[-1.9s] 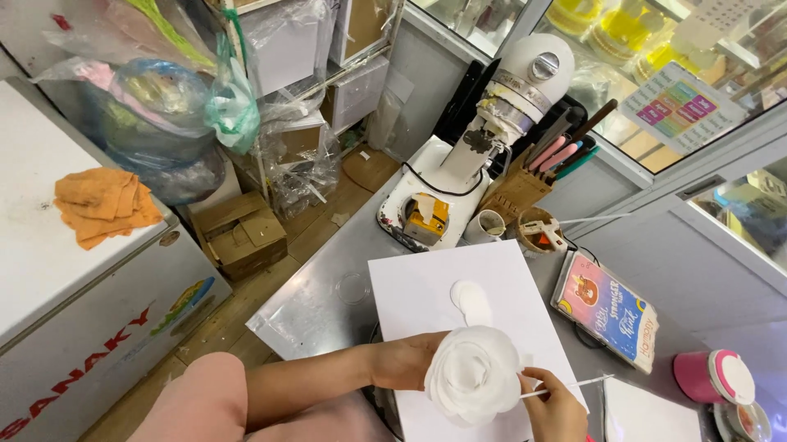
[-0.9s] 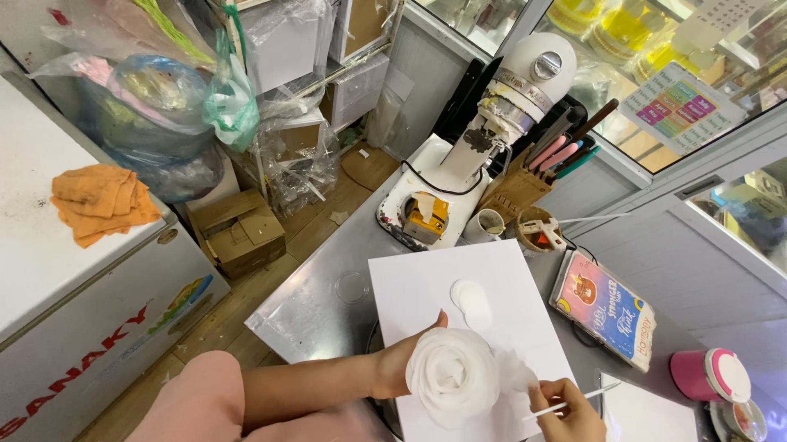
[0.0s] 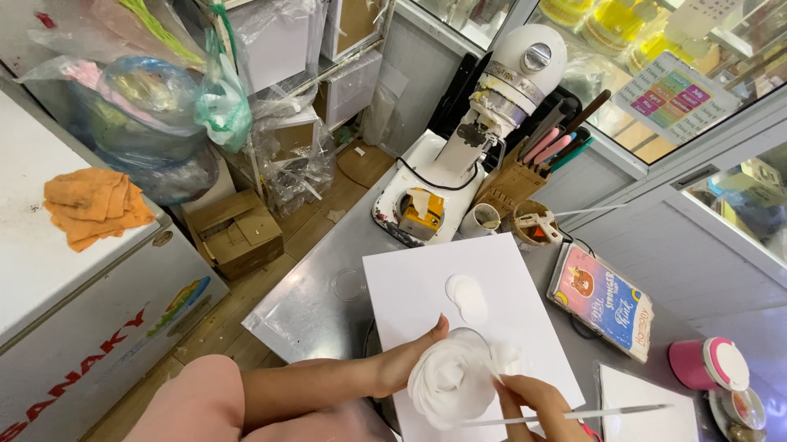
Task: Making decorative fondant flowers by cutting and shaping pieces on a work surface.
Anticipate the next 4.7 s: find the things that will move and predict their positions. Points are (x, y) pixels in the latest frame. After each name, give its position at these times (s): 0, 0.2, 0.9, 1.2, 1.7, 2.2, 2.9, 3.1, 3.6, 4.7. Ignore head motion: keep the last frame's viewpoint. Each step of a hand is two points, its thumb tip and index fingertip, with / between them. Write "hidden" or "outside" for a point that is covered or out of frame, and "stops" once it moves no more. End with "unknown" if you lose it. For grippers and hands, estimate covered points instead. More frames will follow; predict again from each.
white paper rose: (451, 383) (448, 387) (449, 390) (448, 393) (452, 390) (451, 392) (446, 392) (445, 392) (448, 384) (529, 360)
clear drinking glass: (465, 344) (465, 343) (471, 344) (472, 345) (471, 344) (472, 345) (470, 344) (469, 344) (469, 342) (464, 364)
thin white brush: (568, 415) (545, 403) (537, 397) (527, 402) (566, 416) (562, 407) (533, 390) (527, 387) (569, 403) (555, 432)
left hand: (441, 319)/(478, 352) (442, 320)/(476, 353) (450, 328)/(471, 374) (453, 333)/(475, 375) (452, 331)/(470, 364) (456, 336)/(474, 376) (454, 338)/(468, 378) (453, 337)/(461, 378) (445, 321)/(478, 356) (519, 327)/(521, 338)
right hand: (500, 384)/(510, 378) (488, 390)/(486, 375) (490, 390)/(480, 367) (487, 393)/(474, 371) (493, 400)/(489, 379) (490, 401)/(486, 382) (479, 393)/(467, 370) (475, 390)/(465, 368) (508, 391)/(520, 362) (536, 397)/(552, 366)

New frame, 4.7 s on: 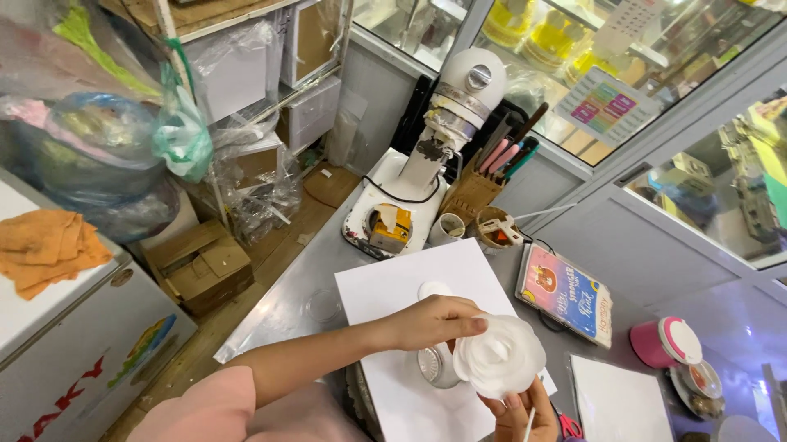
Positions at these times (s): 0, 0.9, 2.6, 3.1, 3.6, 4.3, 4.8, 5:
white paper rose: (498, 356) (566, 396) hidden hidden hidden hidden hidden hidden
clear drinking glass: (437, 365) (437, 365) (433, 374) (476, 422) outside (504, 427) (511, 419) (511, 419)
thin white brush: (530, 424) outside hidden hidden outside outside outside outside
square white board: (440, 347) (440, 347) (440, 347) (433, 328) (426, 334) (422, 333) (416, 333) (416, 336)
left hand: (483, 323)/(487, 335) (515, 367)/(542, 329) (425, 407)/(446, 314) (404, 371)/(401, 301) outside/(434, 390) (408, 433)/(428, 379) outside outside
right hand: (510, 392)/(522, 361) (555, 431)/(566, 407) unknown

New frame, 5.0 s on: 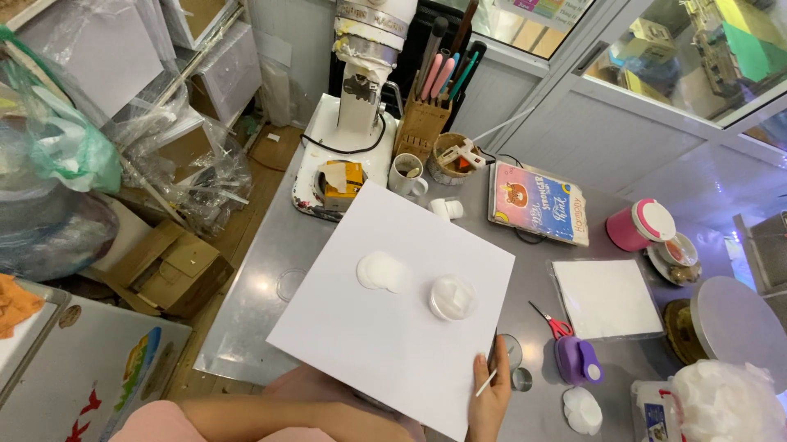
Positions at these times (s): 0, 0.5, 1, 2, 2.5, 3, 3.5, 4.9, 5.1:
thin white brush: (486, 383) (486, 378) (488, 377) hidden hidden hidden (501, 360) (553, 342) (557, 341)
square white board: (397, 298) (400, 293) (401, 292) (383, 308) stops
metal ring cutter: (521, 379) (521, 379) (521, 379) hidden hidden hidden (397, 352) stops
left hand: outside/(440, 426) (408, 422)/(427, 405) (435, 415)/(426, 401) (290, 331)/(273, 326) (322, 300)/(315, 289) (344, 314)/(345, 308) (216, 380)/(222, 378) (374, 310)/(396, 258) (376, 305)/(398, 252)

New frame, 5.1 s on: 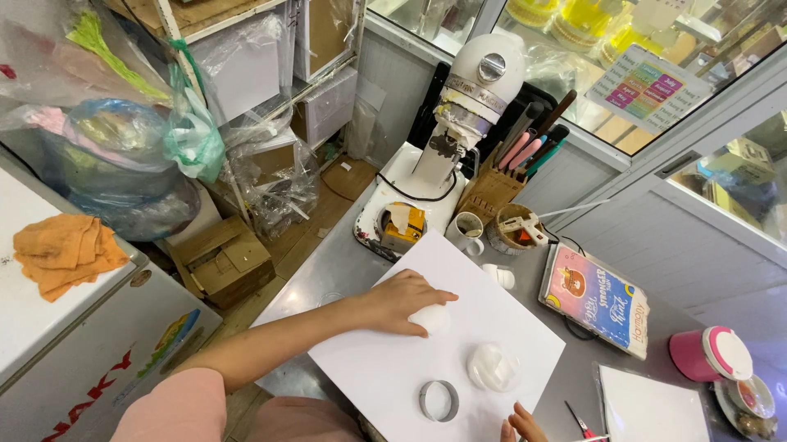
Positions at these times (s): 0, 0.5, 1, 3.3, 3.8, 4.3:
thin white brush: (590, 438) (515, 403) outside hidden hidden (498, 409)
left hand: (422, 340)/(455, 295) (427, 354)/(455, 312) (408, 308)/(421, 281) (384, 315)/(397, 270) (409, 318)/(433, 275) (407, 337)/(410, 309)
right hand: (510, 417)/(518, 413) (479, 395)/(490, 401) outside unknown

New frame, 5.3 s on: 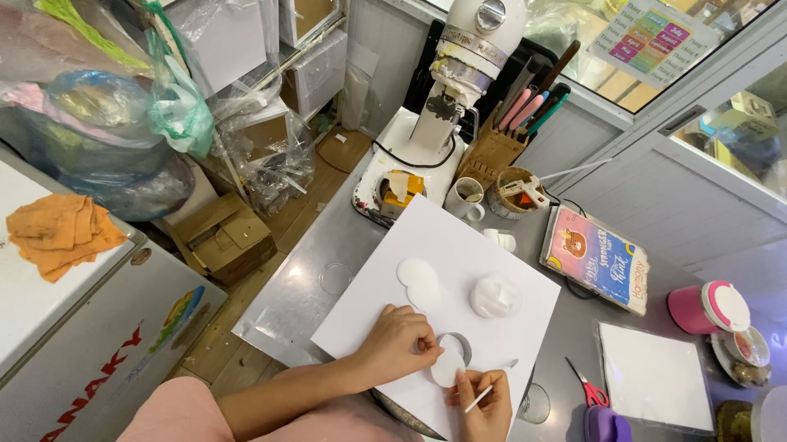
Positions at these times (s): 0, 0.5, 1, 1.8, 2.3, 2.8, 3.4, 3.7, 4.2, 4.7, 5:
thin white brush: (489, 388) (487, 387) (488, 388) (490, 377) (488, 373) (518, 377) (539, 407) (503, 382) (497, 379) stops
white paper disc: (446, 367) (447, 369) (446, 370) (444, 365) (445, 357) (449, 345) stops
white paper disc: hidden hidden hidden hidden (425, 297) (461, 322) (499, 386) (457, 372) (449, 365) stops
left hand: (440, 354)/(425, 354) (438, 357)/(425, 355) (446, 374)/(441, 365) (440, 364)/(437, 362) (421, 313)/(429, 281) (451, 315)/(441, 310) (452, 362)/(449, 361) (439, 365)/(447, 349) (440, 353)/(427, 350) stops
right hand: (462, 373)/(478, 388) (461, 371)/(476, 389) (459, 373)/(475, 390) (455, 376)/(465, 383) (452, 369)/(459, 361) (492, 359)/(498, 364) (509, 383)/(527, 397) (465, 370)/(489, 381) (465, 364)/(483, 376) stops

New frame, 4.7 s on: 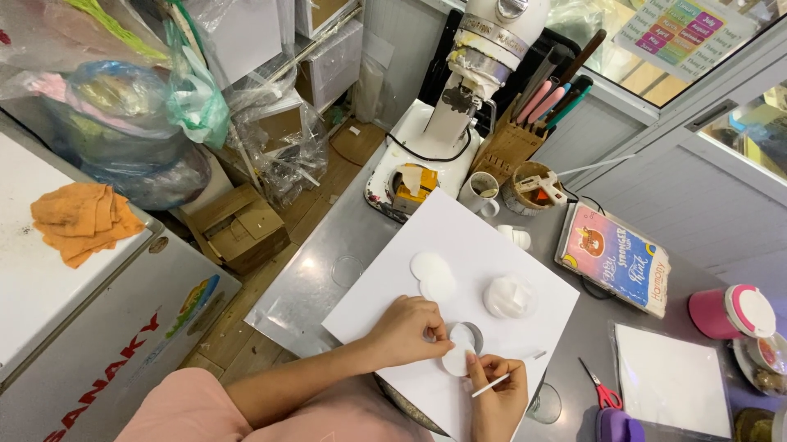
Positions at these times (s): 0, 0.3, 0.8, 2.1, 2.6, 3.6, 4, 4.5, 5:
thin white brush: (507, 374) (507, 375) (515, 365) (509, 364) (542, 395) (482, 388) (484, 386) (485, 385) (480, 369)
left hand: (449, 348)/(436, 344) (449, 350)/(437, 345) (458, 353)/(454, 351) (452, 354)/(454, 347) (446, 351)/(443, 345) stops
right hand: (471, 356)/(492, 372) (472, 357)/(492, 373) (470, 360)/(484, 374) (471, 366)/(482, 344) (541, 382)/(535, 394) (499, 382)/(480, 383) (507, 386)/(489, 390) (510, 388)/(493, 389) (459, 364)/(463, 362)

